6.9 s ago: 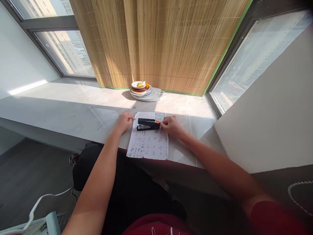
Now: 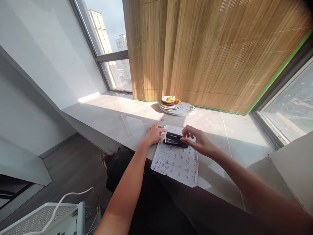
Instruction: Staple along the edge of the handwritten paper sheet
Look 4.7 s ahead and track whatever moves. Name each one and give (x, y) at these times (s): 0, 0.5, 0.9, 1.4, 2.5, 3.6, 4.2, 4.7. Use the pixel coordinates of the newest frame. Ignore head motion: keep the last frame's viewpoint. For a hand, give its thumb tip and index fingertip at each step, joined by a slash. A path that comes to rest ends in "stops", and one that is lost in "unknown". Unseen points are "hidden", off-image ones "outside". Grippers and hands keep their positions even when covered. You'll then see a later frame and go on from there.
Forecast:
black stapler with orange button: (176, 140) (177, 137) (178, 137) (176, 136) (178, 130) (180, 135) stops
left hand: (164, 134)/(167, 131) (161, 132)/(167, 130) (156, 131)/(165, 129) (154, 128)/(160, 124) (160, 127)/(163, 123) (180, 134)/(182, 127) (164, 125)/(167, 122) (161, 123)/(164, 125)
right hand: (180, 138)/(184, 138) (184, 136)/(186, 136) (191, 131)/(189, 137) (187, 133)/(191, 140) (182, 133)/(179, 132) (177, 136)/(176, 134) (200, 130)/(199, 129) (194, 124)/(193, 124)

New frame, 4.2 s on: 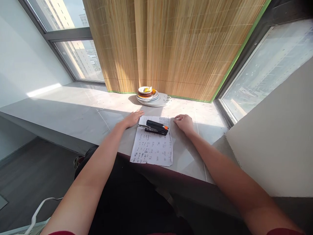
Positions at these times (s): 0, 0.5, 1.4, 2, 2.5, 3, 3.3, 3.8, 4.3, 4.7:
black stapler with orange button: (156, 128) (156, 128) (155, 127) (155, 127) (155, 127) (155, 127) (159, 126) (156, 129) (179, 119) (173, 129)
handwritten paper sheet: (153, 141) (153, 141) (153, 141) (153, 141) (153, 141) (153, 141) (153, 141) (153, 141) (147, 143) (146, 141)
left hand: (142, 118)/(145, 115) (138, 117)/(142, 118) (148, 124)/(148, 124) (147, 128)/(147, 128) (147, 128)/(146, 127) (142, 128)/(142, 128) (143, 128)/(142, 127) (151, 129)/(151, 125) (146, 129)/(145, 130) (156, 136)/(157, 128)
right hand: (176, 121)/(175, 119) (169, 116)/(168, 115) (155, 131)/(154, 126) (155, 131)/(154, 126) (155, 131)/(154, 126) (155, 131)/(154, 125) (159, 129)/(157, 123) (156, 131)/(156, 126) (176, 121)/(178, 118) (171, 133)/(168, 128)

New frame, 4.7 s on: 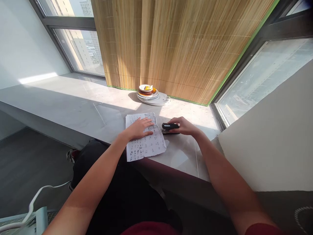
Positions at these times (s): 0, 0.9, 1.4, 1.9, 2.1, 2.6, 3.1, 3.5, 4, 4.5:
black stapler with orange button: (171, 128) (170, 127) (165, 128) (161, 129) (161, 129) (160, 129) (159, 129) (158, 129) (168, 116) (147, 128)
handwritten paper sheet: (144, 137) (144, 138) (145, 139) (146, 138) (146, 138) (146, 138) (146, 138) (146, 138) (142, 140) (151, 137)
left hand: (154, 133)/(155, 125) (156, 138)/(160, 130) (158, 140)/(162, 126) (158, 141)/(162, 127) (159, 141)/(161, 129) (159, 141)/(161, 123) (158, 141)/(162, 126) (157, 141)/(160, 125) (148, 120)/(150, 117) (131, 108)/(134, 113)
right hand: (169, 131)/(166, 127) (169, 130)/(166, 126) (163, 130)/(157, 125) (160, 131)/(153, 125) (160, 131)/(152, 126) (160, 131)/(153, 128) (160, 131)/(154, 129) (159, 131)/(154, 129) (167, 116)/(168, 112) (145, 127)/(147, 126)

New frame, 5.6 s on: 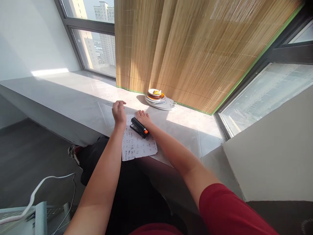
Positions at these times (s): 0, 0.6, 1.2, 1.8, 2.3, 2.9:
black stapler with orange button: (139, 128) (139, 128) (164, 130) (162, 129) (162, 125) (162, 129)
left hand: (122, 103)/(127, 105) (148, 121)/(152, 123) (149, 126)/(154, 124) (145, 118)/(149, 119) (149, 112)/(152, 115) (145, 114)/(147, 114)
right hand: (135, 117)/(136, 113) (161, 120)/(161, 117) (166, 132)/(164, 127) (176, 125)/(173, 131) (169, 128)/(164, 126) (164, 132)/(165, 128)

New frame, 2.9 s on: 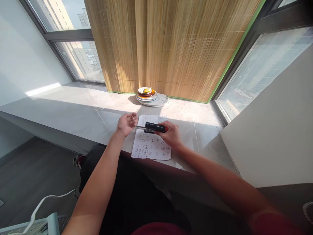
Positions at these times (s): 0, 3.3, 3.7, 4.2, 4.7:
right hand: (156, 131)/(156, 127) (175, 122)/(171, 118) (172, 120)/(168, 118) (160, 123)/(158, 121) (154, 135)/(150, 127)

